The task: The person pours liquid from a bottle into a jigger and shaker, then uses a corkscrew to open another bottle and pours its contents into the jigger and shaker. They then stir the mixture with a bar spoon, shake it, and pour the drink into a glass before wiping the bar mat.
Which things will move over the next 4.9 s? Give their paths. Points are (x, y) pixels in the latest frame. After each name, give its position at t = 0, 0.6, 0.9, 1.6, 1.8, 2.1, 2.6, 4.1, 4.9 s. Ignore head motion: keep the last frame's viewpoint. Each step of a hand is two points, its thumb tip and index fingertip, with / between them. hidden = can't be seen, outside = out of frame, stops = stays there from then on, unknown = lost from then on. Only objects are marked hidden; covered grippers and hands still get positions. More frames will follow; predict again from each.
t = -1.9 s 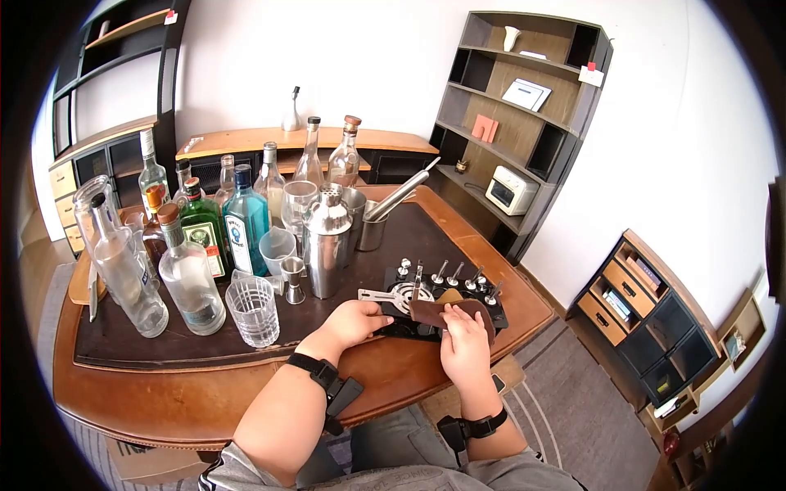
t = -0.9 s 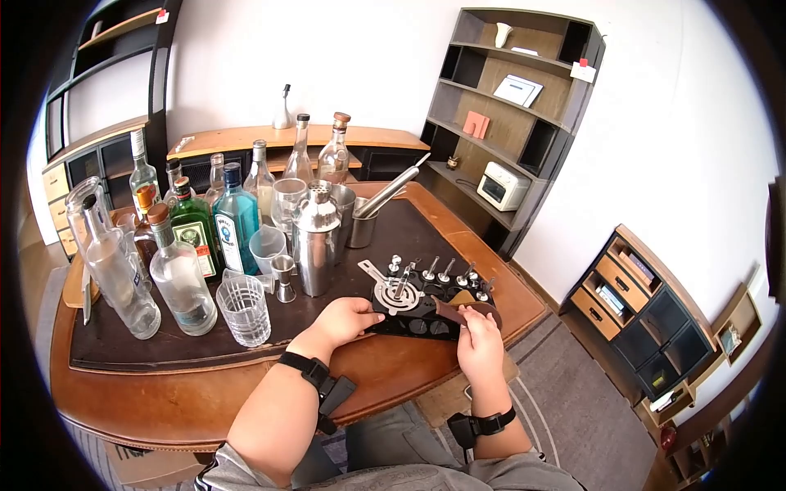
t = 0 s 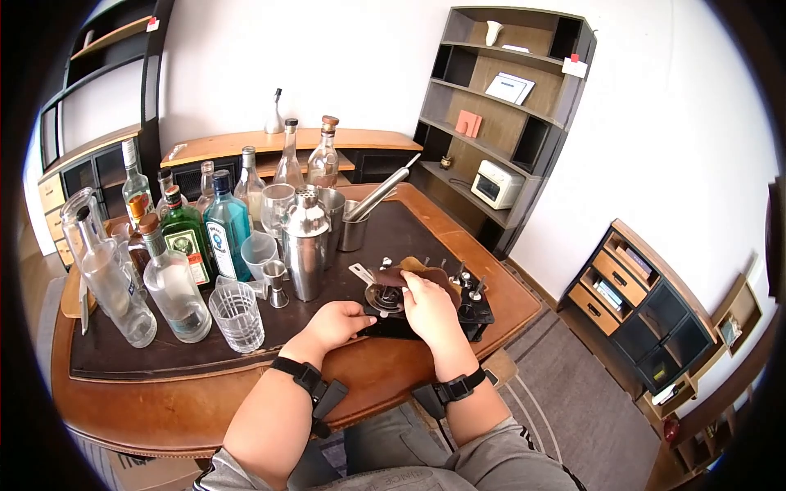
brown wiping cloth: (415, 276) (423, 282) (403, 270) (414, 277) (420, 283) (481, 278) (434, 304) (390, 315) (450, 343)
right hand: (405, 289)/(406, 275) (415, 298)/(416, 286) (406, 280)/(410, 278) (417, 295)/(417, 289) (435, 289)/(434, 283) (494, 290)/(493, 275) (429, 325)/(425, 312) (379, 334)/(373, 318) (476, 332)/(468, 319)

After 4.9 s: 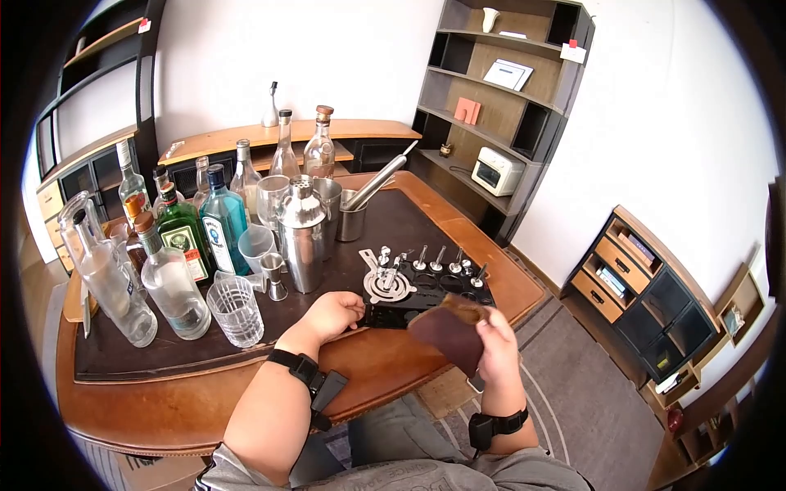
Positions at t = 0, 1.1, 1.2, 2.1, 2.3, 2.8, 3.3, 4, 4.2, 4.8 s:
brown wiping cloth: (451, 333) (491, 336) (504, 325) (491, 329) (512, 317) (481, 331) (441, 327) (534, 313) (453, 326) (451, 296)
right hand: (477, 321)/(469, 307) (510, 292)/(500, 298) (533, 297)/(522, 298) (489, 316)/(480, 303) (518, 322)/(523, 313) (449, 329)/(455, 307) (397, 336)/(385, 326) (514, 341)/(523, 326) (432, 347)/(445, 327) (422, 297)/(423, 287)

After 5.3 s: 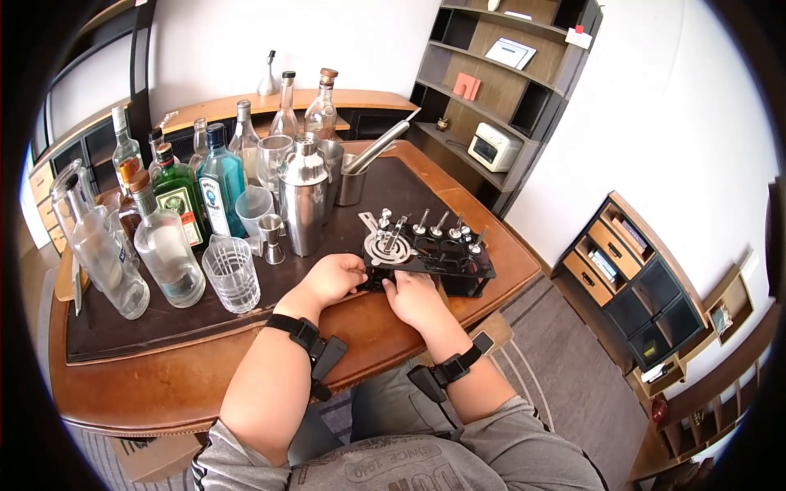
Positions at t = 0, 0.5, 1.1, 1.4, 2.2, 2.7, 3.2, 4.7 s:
brown wiping cloth: (430, 282) (413, 285) (467, 323) (458, 278) (404, 335) (523, 290) (445, 288) (412, 279)
black bar tool rack with strainer and pourers: (429, 259) (429, 258) (429, 258) (430, 257) (429, 255) (428, 255) (428, 254) (421, 244)
right hand: (387, 281)/(393, 266) (388, 305)/(381, 285) (504, 310)/(498, 300) (455, 310)/(458, 291) (435, 341)/(420, 338) (535, 305)/(539, 291) (446, 311)/(444, 298) (411, 306)/(414, 295)

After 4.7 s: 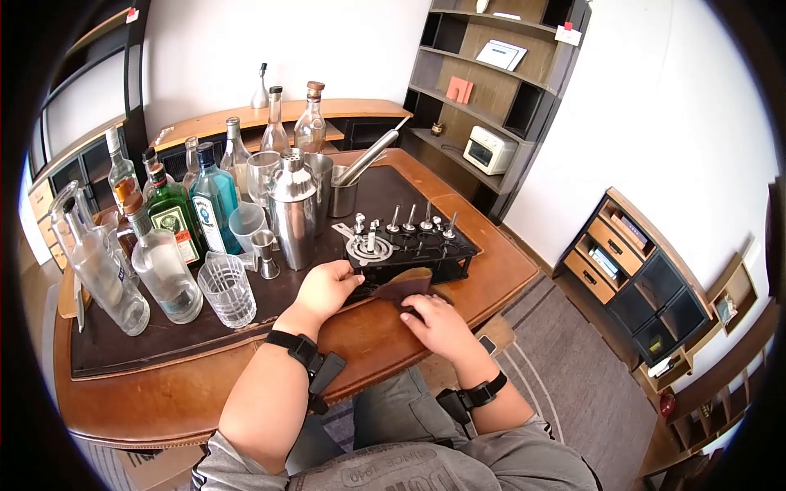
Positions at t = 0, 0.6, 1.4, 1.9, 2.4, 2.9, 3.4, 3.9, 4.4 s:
brown wiping cloth: (407, 288) (370, 330) (396, 322) (396, 322) (396, 322) (396, 322) (396, 322) (396, 322) (450, 264)
black bar tool rack with strainer and pourers: (411, 254) (412, 255) (410, 256) (409, 257) (446, 249) (463, 230) (462, 224) stops
left hand: (360, 281)/(349, 284) (360, 281)/(349, 282) (361, 284)/(350, 285) (362, 284)/(350, 288) (363, 281)/(356, 263) stops
right hand: (405, 317)/(408, 305) (376, 360)/(372, 349) (465, 285)/(473, 271) (471, 255)/(463, 243) (503, 256)/(499, 246) (508, 250)/(507, 242) (501, 241)/(498, 237) (427, 315)/(424, 298) (437, 281)/(437, 262)

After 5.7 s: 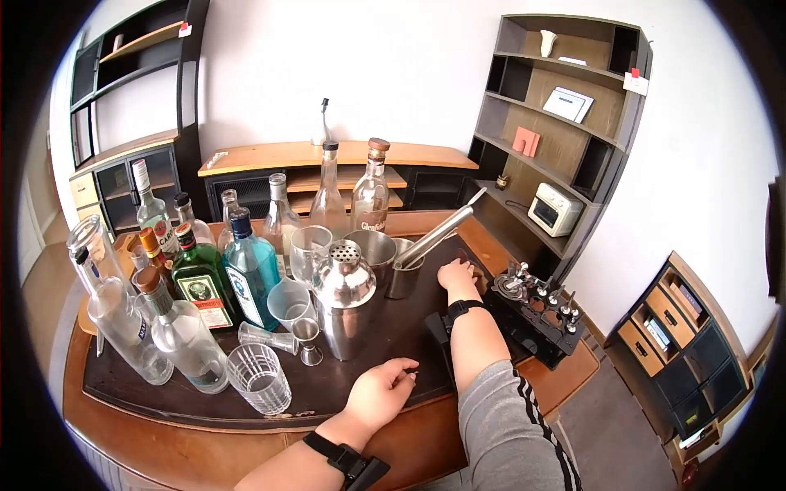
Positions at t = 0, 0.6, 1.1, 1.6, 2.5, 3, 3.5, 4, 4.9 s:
brown wiping cloth: (469, 275) (457, 246) (448, 267) (443, 316) (464, 256) (462, 246) (461, 267) (417, 320) (414, 343)
right hand: (448, 268)/(460, 258) (438, 249)/(441, 241) (431, 273)/(421, 263) (431, 335)/(418, 318) (451, 254)/(459, 244) (449, 244)/(446, 234) (441, 268)/(442, 253) (405, 333)/(395, 327) (438, 347)/(414, 343)

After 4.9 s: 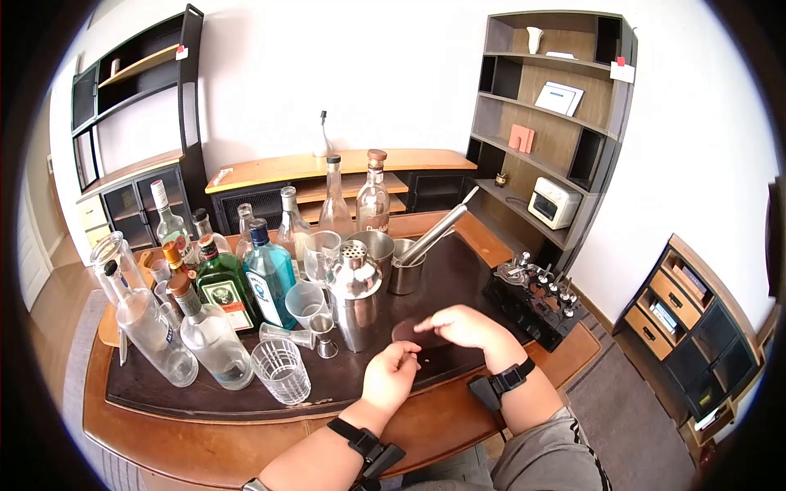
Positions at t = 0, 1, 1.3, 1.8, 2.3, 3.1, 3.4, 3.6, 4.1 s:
brown wiping cloth: (420, 331) (454, 295) (421, 308) (418, 303) (392, 331) (430, 299) (432, 364) (487, 335) (339, 393)
left hand: (412, 357)/(417, 351) (409, 357)/(415, 353) (415, 360)/(420, 355) (416, 361)/(421, 357) (416, 363)/(422, 357) (411, 356)/(417, 352) (408, 354)/(414, 350) (408, 355)/(412, 350) (388, 348)/(396, 339)
right hand: (441, 333)/(419, 331) (443, 305)/(441, 293) (415, 320)/(406, 309) (419, 312)/(412, 305) (399, 338)/(385, 337) (435, 301)/(429, 299) (435, 359)/(417, 356) (503, 334)/(495, 328) (365, 394)/(368, 390)

